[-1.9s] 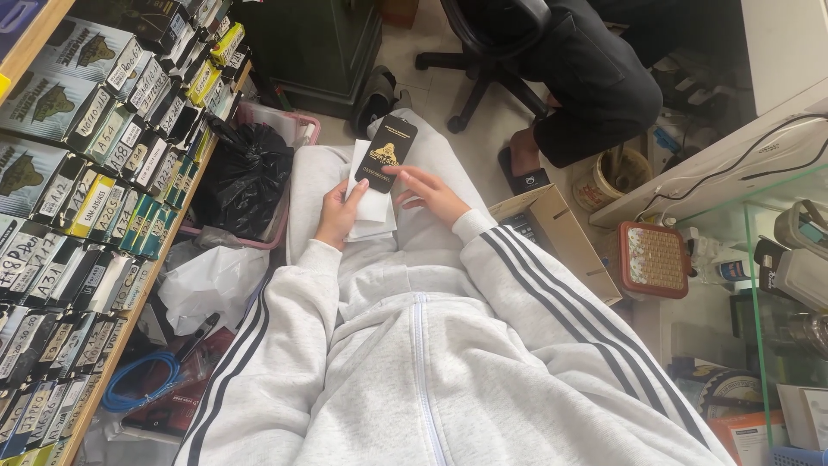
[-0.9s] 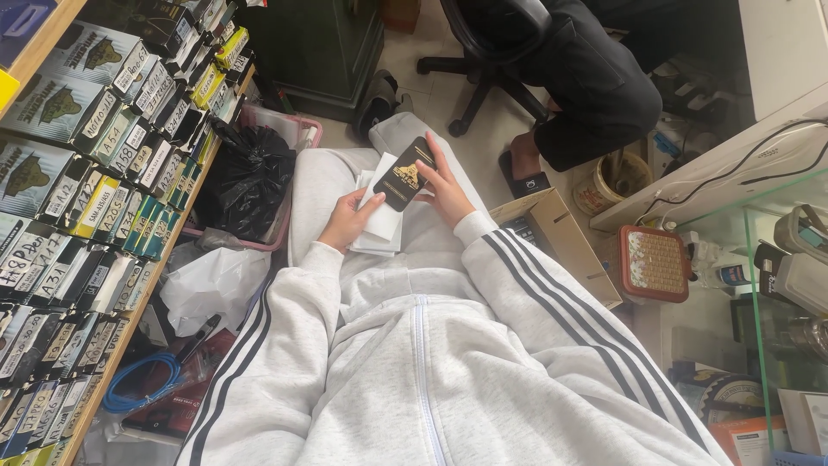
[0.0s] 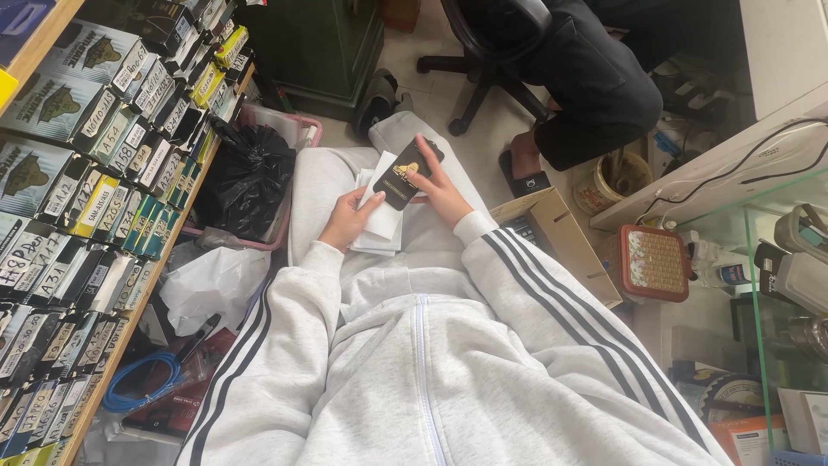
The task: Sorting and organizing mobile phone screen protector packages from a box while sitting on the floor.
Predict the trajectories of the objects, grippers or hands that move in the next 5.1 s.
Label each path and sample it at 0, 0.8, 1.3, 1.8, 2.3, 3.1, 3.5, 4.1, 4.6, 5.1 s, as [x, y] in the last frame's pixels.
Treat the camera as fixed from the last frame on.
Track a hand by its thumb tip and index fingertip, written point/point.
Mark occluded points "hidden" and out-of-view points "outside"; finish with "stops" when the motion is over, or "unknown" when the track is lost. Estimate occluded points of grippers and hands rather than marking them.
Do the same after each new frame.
right hand: [405, 172]/[415, 136] [401, 179]/[407, 144] [406, 172]/[412, 140] [392, 199]/[380, 181] [398, 193]/[393, 165] [396, 194]/[393, 167] [408, 172]/[415, 143] [409, 175]/[410, 150] [396, 208]/[385, 192] [408, 178]/[404, 156]

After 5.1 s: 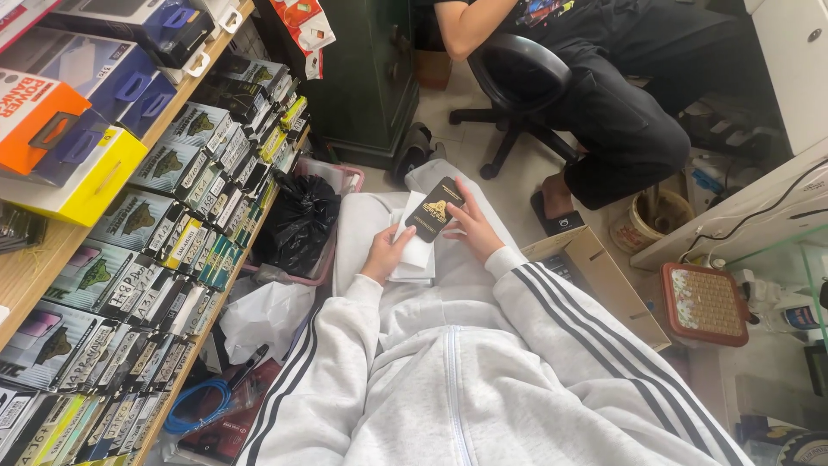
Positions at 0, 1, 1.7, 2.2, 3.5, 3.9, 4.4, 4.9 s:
black screen protector with gold leopard logo: [437, 210] [438, 208] [439, 211] [439, 205] [431, 199] [426, 194] [434, 192] [429, 183]
white paper sleeve: [417, 233] [416, 231] [418, 231] [416, 228] [410, 223] [408, 219] [414, 215] [410, 209]
stack of white sleeves: [413, 261] [411, 262] [410, 262] [410, 260] [407, 254] [409, 251] [410, 249] [409, 241]
left hand: [415, 226]/[415, 222] [418, 228]/[418, 224] [419, 229]/[419, 225] [416, 228]/[418, 225] [411, 221]/[413, 219] [407, 217]/[410, 220] [414, 214]/[414, 212] [411, 206]/[412, 204]
right hand: [438, 212]/[434, 191] [447, 201]/[459, 174] [447, 197]/[453, 173] [425, 228]/[413, 212] [422, 228]/[413, 208] [426, 230]/[414, 230] [438, 197]/[443, 170] [439, 198]/[429, 187]

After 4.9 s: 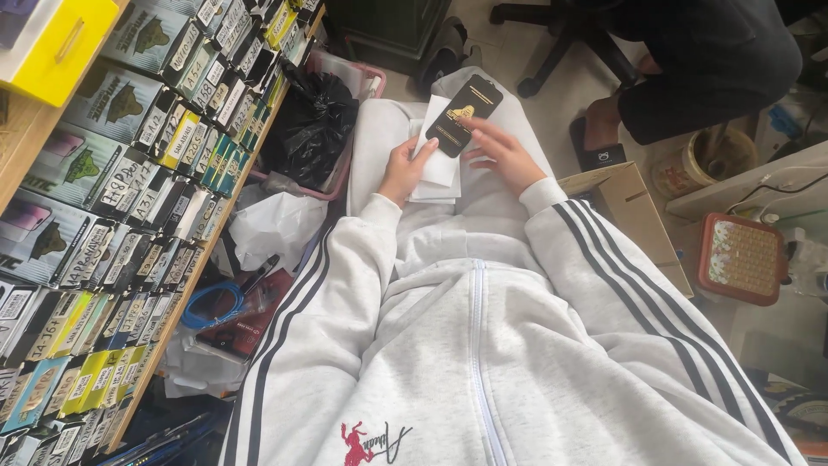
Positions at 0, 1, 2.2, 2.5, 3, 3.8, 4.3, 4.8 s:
black screen protector with gold leopard logo: [463, 115] [476, 124] [500, 109] [495, 105] [473, 131] hidden hidden hidden
white paper sleeve: [439, 144] [447, 149] [444, 176] [447, 176] [448, 174] [444, 169] [456, 156] [567, 101]
stack of white sleeves: [433, 180] [434, 184] [434, 152] [434, 150] [433, 147] [436, 146] [435, 150] [440, 172]
left hand: [440, 140]/[441, 138] [450, 149]/[449, 146] [444, 147]/[444, 150] [446, 147]/[445, 149] [449, 150]/[449, 147] [444, 135]/[449, 145] [450, 143]/[447, 143] [447, 171]/[454, 161]
right hand: [474, 133]/[463, 120] [493, 114]/[492, 108] [523, 107]/[516, 106] [519, 104]/[512, 104] [496, 118]/[489, 108] [463, 140]/[458, 130] [482, 122]/[476, 125] [599, 94]/[591, 87]

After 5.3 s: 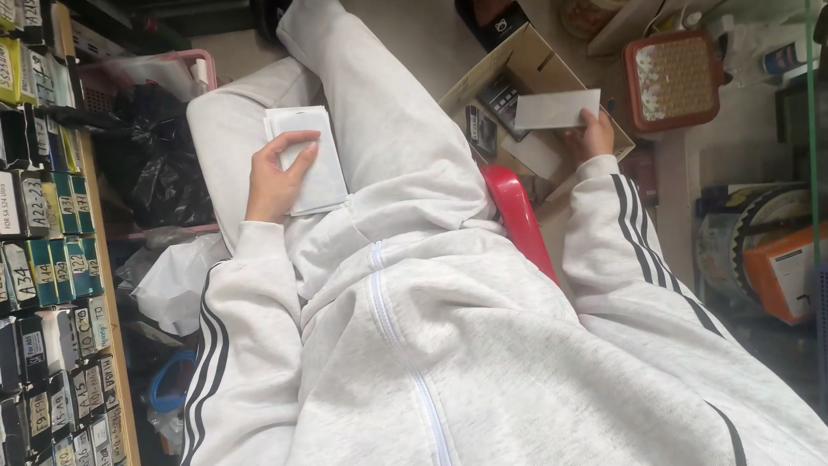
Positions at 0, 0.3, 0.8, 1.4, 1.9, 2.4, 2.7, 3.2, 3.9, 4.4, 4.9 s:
white paper sleeve: [556, 110] [546, 150] [537, 160] [537, 157] [530, 156] hidden hidden hidden hidden hidden hidden
stack of white sleeves: [307, 159] [306, 155] [304, 155] [305, 157] [307, 165] [294, 168] [297, 168] [306, 175] [292, 184] stops
white paper sleeve: hidden hidden hidden hidden hidden hidden hidden [309, 165] [288, 135] [298, 131] [301, 133]
left hand: [316, 149]/[316, 136] [314, 144]/[316, 131] [314, 143]/[315, 131] [315, 145]/[316, 134] [311, 151]/[314, 140] [291, 156]/[295, 141] [292, 161]/[292, 137] [308, 161]/[301, 138] [279, 142]/[274, 124] [290, 147]/[292, 135] [290, 148]/[293, 137]
right hand: [583, 107]/[585, 106] [562, 152]/[564, 148] [547, 170]/[553, 169] [544, 167]/[558, 171] [544, 137]/[565, 131] [307, 80]/[308, 68] [300, 117]/[307, 103] [313, 124]/[318, 116] [307, 99]/[303, 77] [307, 82]/[309, 88] [326, 58]/[326, 57]

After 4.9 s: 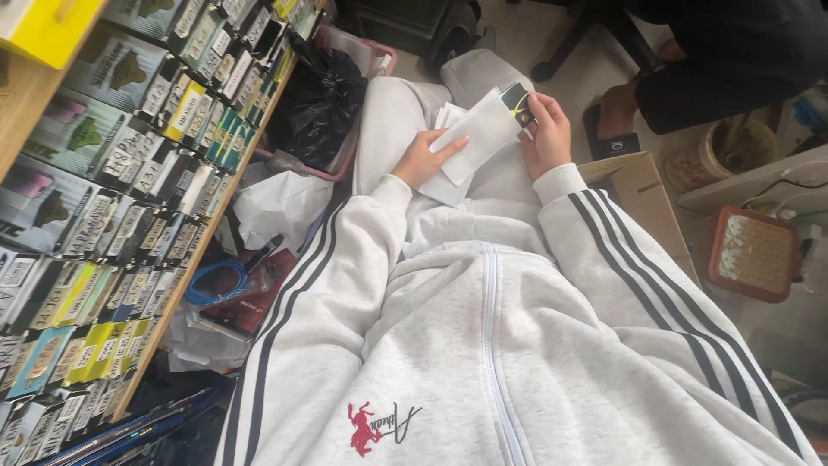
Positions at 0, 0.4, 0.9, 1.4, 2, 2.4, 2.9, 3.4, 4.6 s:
white paper sleeve: [475, 137] [471, 130] [470, 132] [473, 132] [456, 112] [457, 122] [453, 120] [456, 129] [451, 121]
black screen protector with gold ant logo: [515, 106] [516, 94] [512, 93] [516, 96] [542, 81] [494, 105] [488, 99] [488, 115] [484, 104]
left hand: [466, 142]/[464, 138] [463, 135]/[462, 134] [460, 137]/[460, 135] [462, 136]/[460, 134] [452, 120]/[448, 123] [464, 127]/[460, 135] [460, 126]/[457, 134] [462, 131]/[459, 134] [459, 124]/[454, 130]
right hand: [530, 95]/[527, 95] [521, 94]/[514, 95] [513, 97]/[507, 100] [507, 99]/[502, 102] [561, 81]/[555, 82] [508, 96]/[513, 90] [470, 132]/[463, 103] [502, 97]/[517, 63] [492, 103]/[506, 68]

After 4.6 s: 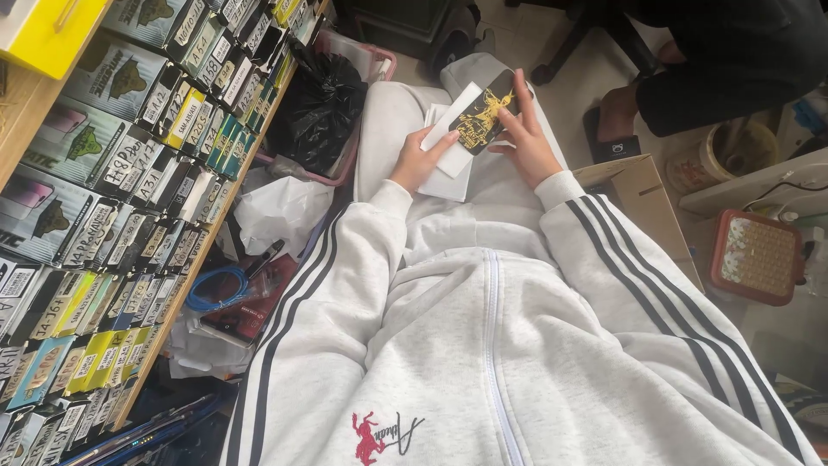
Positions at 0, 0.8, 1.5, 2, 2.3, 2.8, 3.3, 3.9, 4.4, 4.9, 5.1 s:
right hand: [497, 111]/[510, 77] [500, 111]/[516, 77] [500, 112]/[497, 92] [468, 157]/[458, 132] [495, 115]/[497, 87] [468, 154]/[458, 131] [475, 146]/[473, 115] [489, 125]/[503, 91] [472, 152]/[458, 152] [492, 125]/[507, 90] [466, 160]/[457, 135]

